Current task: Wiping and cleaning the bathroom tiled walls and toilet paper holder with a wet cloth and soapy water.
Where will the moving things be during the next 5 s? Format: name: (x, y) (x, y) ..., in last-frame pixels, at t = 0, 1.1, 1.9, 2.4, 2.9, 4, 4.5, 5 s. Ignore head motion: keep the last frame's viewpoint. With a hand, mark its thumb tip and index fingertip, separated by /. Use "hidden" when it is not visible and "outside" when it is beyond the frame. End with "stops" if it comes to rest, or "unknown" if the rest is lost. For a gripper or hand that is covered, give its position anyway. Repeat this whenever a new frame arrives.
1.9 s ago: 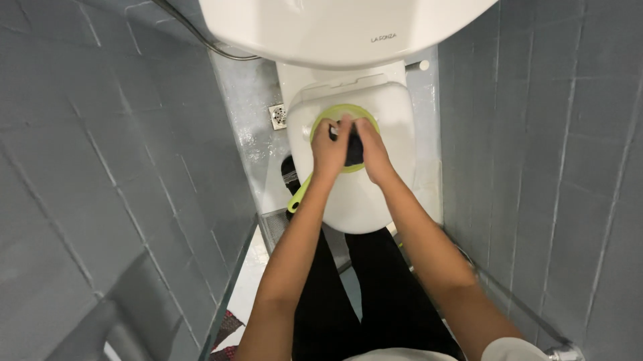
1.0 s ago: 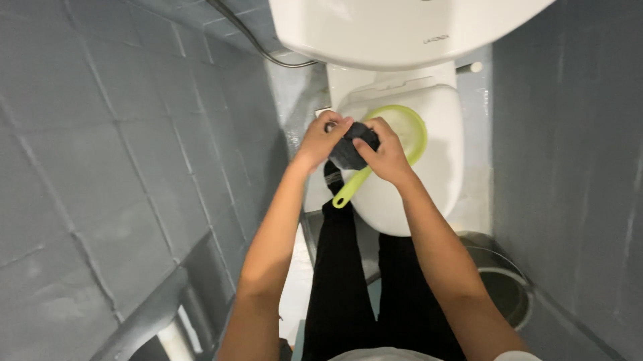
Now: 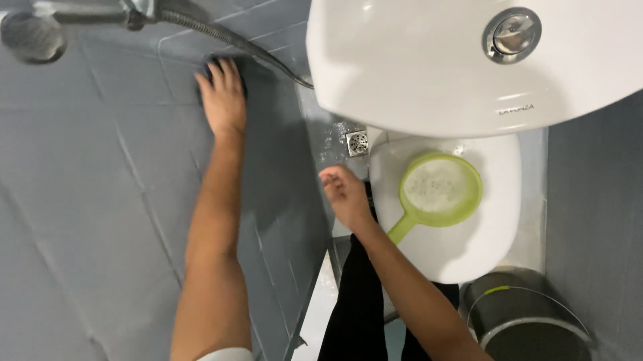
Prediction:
dark grey cleaning cloth: (219, 72) (272, 150) (258, 100) (276, 180) (252, 162) (268, 239) (254, 259) (290, 299)
left hand: (235, 91)/(231, 67) (282, 159)/(280, 156) (270, 117)/(265, 110) (286, 183)/(286, 180) (268, 170)/(264, 162) (282, 244)/(279, 233) (264, 264)/(263, 255) (287, 311)/(288, 307)
right hand: (326, 183)/(321, 177) (346, 182)/(339, 179) (353, 191)/(346, 191) (351, 200)/(345, 199) (355, 222)/(350, 221) (405, 262)/(400, 262) (386, 294)/(379, 293) (289, 313)/(293, 282)

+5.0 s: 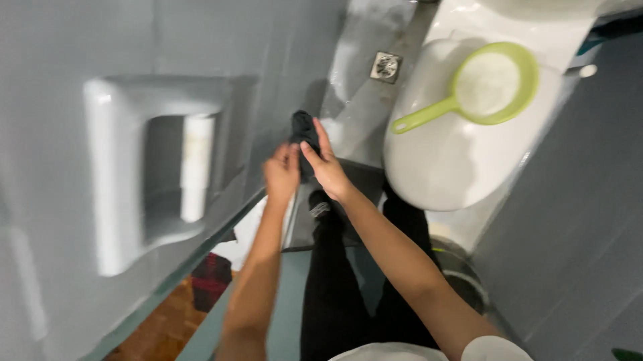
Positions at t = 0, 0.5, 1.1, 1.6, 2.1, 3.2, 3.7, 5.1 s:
dark grey cleaning cloth: (304, 135) (263, 93) (252, 149) (271, 170) (274, 166) (295, 114) (294, 135) (301, 49)
left hand: (294, 148)/(293, 149) (281, 208)/(282, 197) (283, 217)/(283, 216) (271, 216)/(271, 212) (278, 197)/(278, 196) (290, 161)/(278, 140) (291, 144)/(277, 124) (301, 155)/(299, 145)
right hand: (305, 142)/(316, 119) (261, 111)/(269, 86) (256, 183)/(256, 134) (271, 186)/(283, 161) (271, 178)/(286, 152) (291, 127)/(304, 105) (291, 145)/(301, 127) (306, 49)/(319, 45)

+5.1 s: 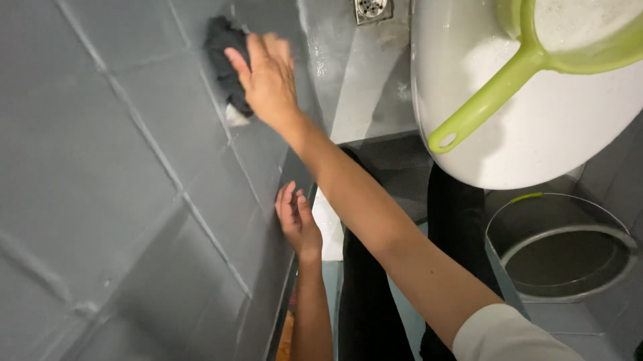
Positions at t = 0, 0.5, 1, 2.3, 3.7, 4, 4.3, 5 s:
dark grey cleaning cloth: (229, 66) (214, 133) (247, 97) (175, 1) (289, 148) (325, 165) (584, 51) outside
left hand: (304, 201)/(296, 186) (309, 206)/(301, 191) (321, 204)/(318, 191) (304, 192)/(296, 176) (308, 198)/(294, 173) (323, 195)/(294, 175) (515, 152)/(497, 98) (495, 187)/(478, 150)
right hand: (234, 61)/(250, 43) (202, 149)/(210, 103) (240, 77)/(261, 68) (202, 29)/outside (284, 164)/(289, 123) (328, 190)/(343, 136) (571, 73)/(642, 10) (635, 2)/outside

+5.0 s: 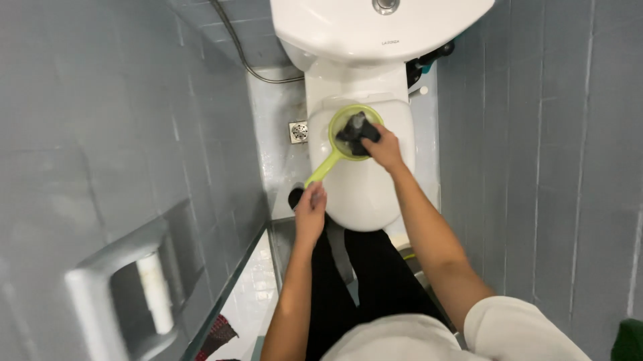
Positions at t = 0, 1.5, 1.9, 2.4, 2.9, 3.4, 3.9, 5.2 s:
dark grey cleaning cloth: (358, 133) outside outside outside hidden hidden hidden hidden
left hand: (325, 195)/(320, 184) outside outside outside unknown
right hand: (363, 141)/(368, 128) outside outside outside unknown

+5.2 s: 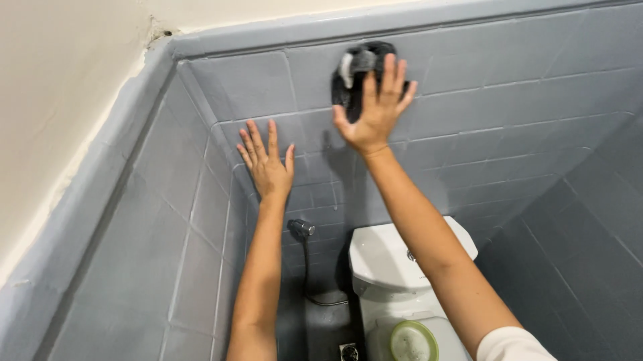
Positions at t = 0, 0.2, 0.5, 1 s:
dark grey cleaning cloth: (362, 78) (295, 93) (329, 116) (240, 66)
left hand: (294, 147)/(271, 122) (292, 150)/(271, 128) (292, 159)/(275, 137) (296, 156)/(276, 139)
right hand: (332, 102)/(364, 67) (274, 118)/(278, 98) (322, 124)/(315, 120) (234, 96)/(216, 67)

